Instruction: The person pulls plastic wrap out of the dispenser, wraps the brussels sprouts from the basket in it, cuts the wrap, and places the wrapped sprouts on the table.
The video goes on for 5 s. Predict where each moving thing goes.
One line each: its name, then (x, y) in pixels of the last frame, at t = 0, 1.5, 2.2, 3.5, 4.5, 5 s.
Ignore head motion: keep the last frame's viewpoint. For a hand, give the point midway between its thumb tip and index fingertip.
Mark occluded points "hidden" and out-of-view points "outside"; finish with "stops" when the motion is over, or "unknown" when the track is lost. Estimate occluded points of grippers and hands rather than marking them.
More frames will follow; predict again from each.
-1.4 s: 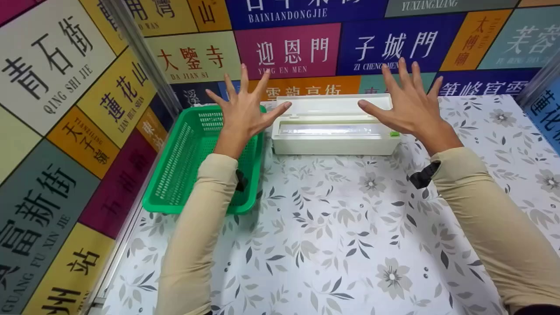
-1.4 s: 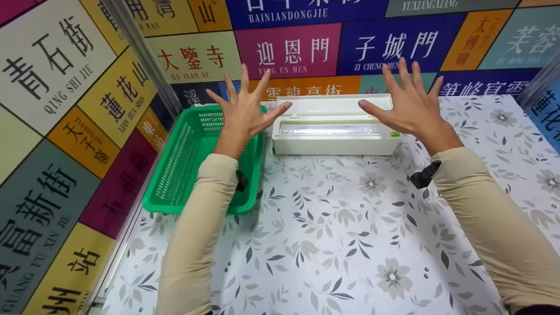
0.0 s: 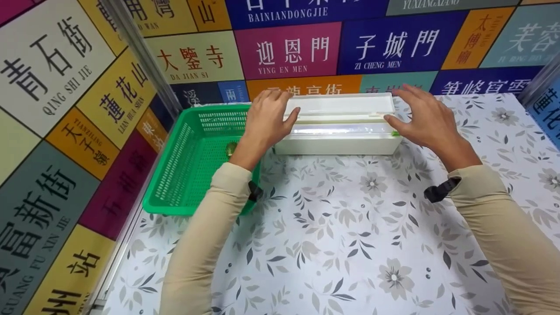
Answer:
clear plastic wrap: (334, 130) (334, 130) (340, 128) (338, 126) (338, 122) (339, 119)
left hand: (300, 99) (296, 129) (294, 129) (293, 119) (291, 113) (289, 111)
right hand: (394, 99) (394, 129) (390, 124) (389, 119) (393, 110) (397, 107)

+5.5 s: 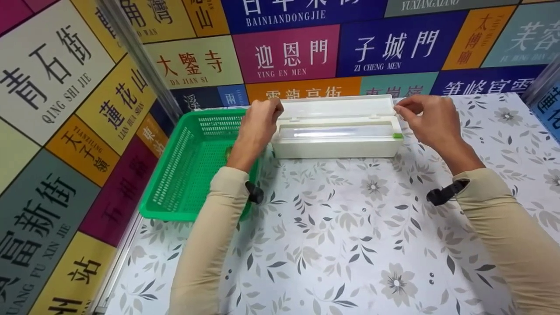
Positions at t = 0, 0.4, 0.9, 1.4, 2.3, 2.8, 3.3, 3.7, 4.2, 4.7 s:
clear plastic wrap: (338, 120) (339, 117) (339, 115) (341, 114) (342, 112) (342, 110) (343, 106) (344, 104) (346, 102) (347, 109)
left hand: (287, 108) (285, 102) (286, 97) (286, 95) (285, 91) (285, 88) (283, 82) (282, 75) (281, 72) (279, 84)
right hand: (401, 103) (406, 97) (409, 92) (412, 89) (420, 87) (424, 81) (430, 75) (435, 70) (441, 65) (445, 81)

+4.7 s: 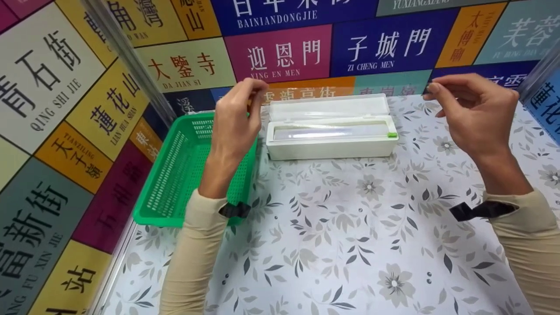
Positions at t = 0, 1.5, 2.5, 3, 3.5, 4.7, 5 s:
clear plastic wrap: (339, 110) (343, 127) (337, 176) (334, 184) (330, 185) (331, 190) (330, 190)
left hand: (271, 87) (263, 115) (292, 202) (288, 204) (283, 204) (247, 122) (240, 133)
right hand: (437, 80) (455, 109) (401, 196) (392, 201) (385, 200) (391, 204) (391, 206)

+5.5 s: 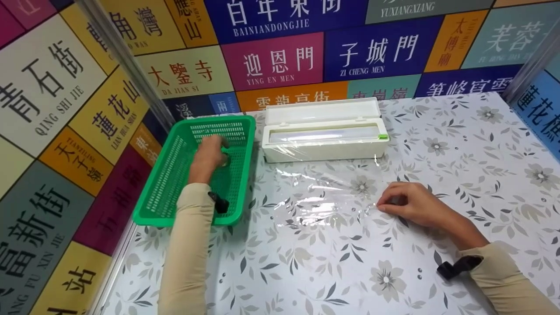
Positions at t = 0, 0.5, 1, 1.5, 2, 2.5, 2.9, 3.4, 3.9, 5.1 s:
green brussels sprout: (224, 160) (225, 159) (226, 153) (219, 135) (226, 118) (265, 121) (311, 161) (333, 200) (336, 201) (336, 196)
left hand: (232, 147) (232, 152) (233, 151) (229, 132) (237, 113) (276, 117) (321, 158) (343, 196) (346, 198) (303, 225)

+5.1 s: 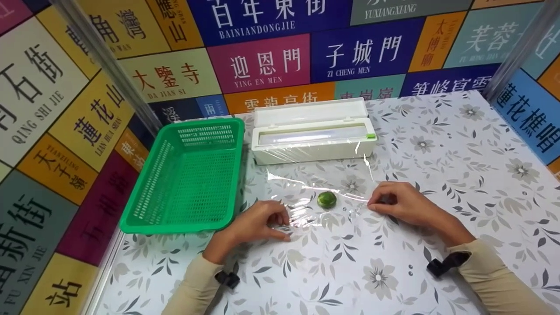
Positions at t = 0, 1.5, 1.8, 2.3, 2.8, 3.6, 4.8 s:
clear plastic wrap: (320, 190) (323, 184) (324, 184) (326, 182) (325, 183) (325, 183) (319, 174)
left hand: (294, 227) (284, 194) (287, 190) (287, 189) (284, 190) (281, 183) (330, 190)
right hand: (373, 204) (378, 188) (380, 188) (379, 191) (378, 187) (381, 179) (335, 190)

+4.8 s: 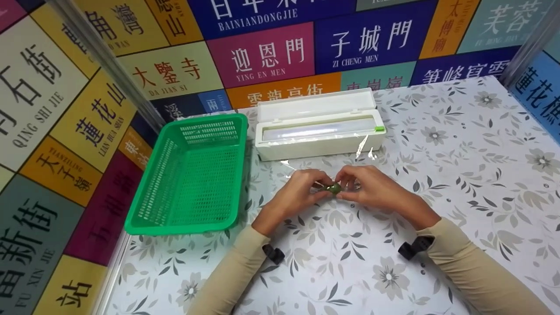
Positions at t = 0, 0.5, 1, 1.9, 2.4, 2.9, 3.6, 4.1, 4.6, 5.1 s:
green brussels sprout: (333, 188) (330, 186) (329, 183) (327, 178) (327, 174) (328, 173) (326, 169) (327, 167) (327, 164) (328, 162)
left hand: (337, 186) (335, 183) (333, 179) (329, 174) (328, 171) (331, 165) (330, 163) stops
right hand: (342, 186) (340, 182) (339, 177) (338, 174) (337, 170) (339, 170) (338, 164) (338, 162) stops

